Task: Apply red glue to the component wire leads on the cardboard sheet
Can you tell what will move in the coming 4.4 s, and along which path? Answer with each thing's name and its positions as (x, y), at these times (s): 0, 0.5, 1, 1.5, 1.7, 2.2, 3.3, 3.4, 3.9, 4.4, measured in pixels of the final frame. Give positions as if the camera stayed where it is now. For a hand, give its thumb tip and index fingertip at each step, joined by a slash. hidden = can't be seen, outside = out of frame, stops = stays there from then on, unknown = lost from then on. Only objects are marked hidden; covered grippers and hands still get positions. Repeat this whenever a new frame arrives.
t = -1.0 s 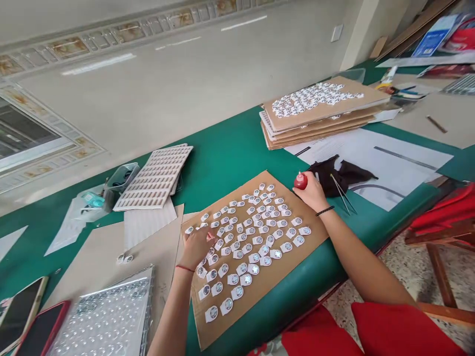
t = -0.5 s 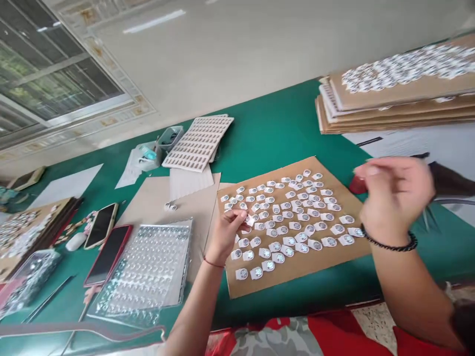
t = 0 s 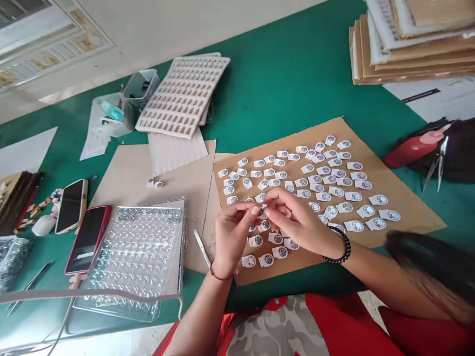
small round component with white tab: (261, 210) (266, 206) (274, 210) (272, 209) (272, 211) (270, 215) (266, 216) (266, 215) (263, 216) (261, 214)
left hand: (257, 207)/(256, 205) (265, 209)/(260, 200) (273, 214)/(267, 205) (270, 215)/(265, 207) (274, 218)/(259, 204) (264, 226)/(253, 219) (267, 220)/(248, 215) (267, 220)/(249, 213) (263, 218)/(244, 212) (263, 218)/(244, 211)
right hand: (267, 211)/(267, 208) (275, 203)/(270, 205) (277, 195)/(284, 209) (278, 196)/(280, 210) (275, 208)/(264, 194) (294, 220)/(288, 200) unknown

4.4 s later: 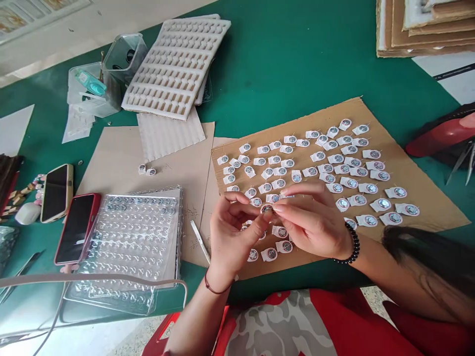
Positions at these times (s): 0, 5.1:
left hand: (269, 214)/(247, 206) (208, 244)/(203, 240)

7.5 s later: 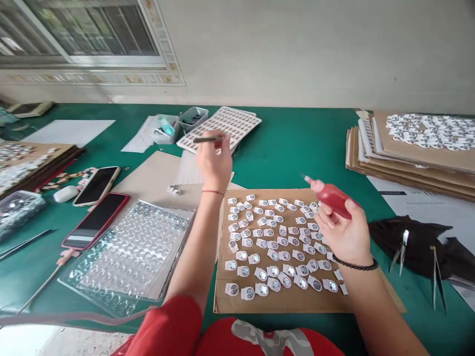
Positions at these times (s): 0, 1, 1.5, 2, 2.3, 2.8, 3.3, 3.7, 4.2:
red glue squeeze bottle: (332, 198) (314, 177) (297, 176) (289, 189) (287, 204) (287, 211) (288, 211) (288, 209) (293, 214)
flat metal tweezers: (208, 139) (265, 247) (268, 242) (264, 241) (265, 243) (269, 249) (270, 247) (268, 246) (264, 245)
left hand: (226, 135)/(223, 135) (264, 235)/(272, 229) (267, 230)/(272, 226) (264, 228)/(270, 225) (265, 229)/(270, 227) (268, 236)/(271, 231) (268, 235)/(272, 230) (267, 233)/(271, 229) (264, 231)/(270, 229)
right hand: (349, 198)/(331, 198) (316, 169)/(305, 183) (295, 171)/(288, 181) (282, 189)/(277, 191) (272, 208)/(272, 201) (271, 213)/(271, 205) (271, 213)/(270, 205) (271, 213)/(270, 204) (269, 220)/(279, 213)

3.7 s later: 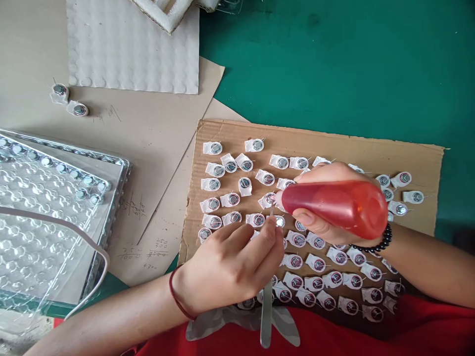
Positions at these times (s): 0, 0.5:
red glue squeeze bottle: (335, 205) (346, 215)
flat metal tweezers: (267, 292) (257, 305)
right hand: (292, 213)/(297, 190) (284, 232)/(313, 217)

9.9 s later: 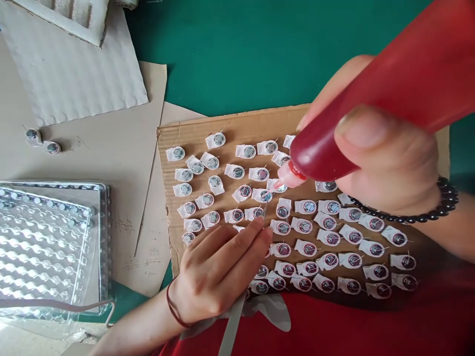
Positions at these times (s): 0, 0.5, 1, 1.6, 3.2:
red glue squeeze bottle: hidden (341, 122) (315, 160) (317, 164) (342, 172)
flat metal tweezers: (237, 310) (245, 303) (272, 299) (265, 301) (249, 301)
left hand: (251, 252)/(268, 236) (255, 248)/(269, 229) (263, 248)/(276, 235) (262, 244)/(274, 234) (252, 241)/(269, 230)

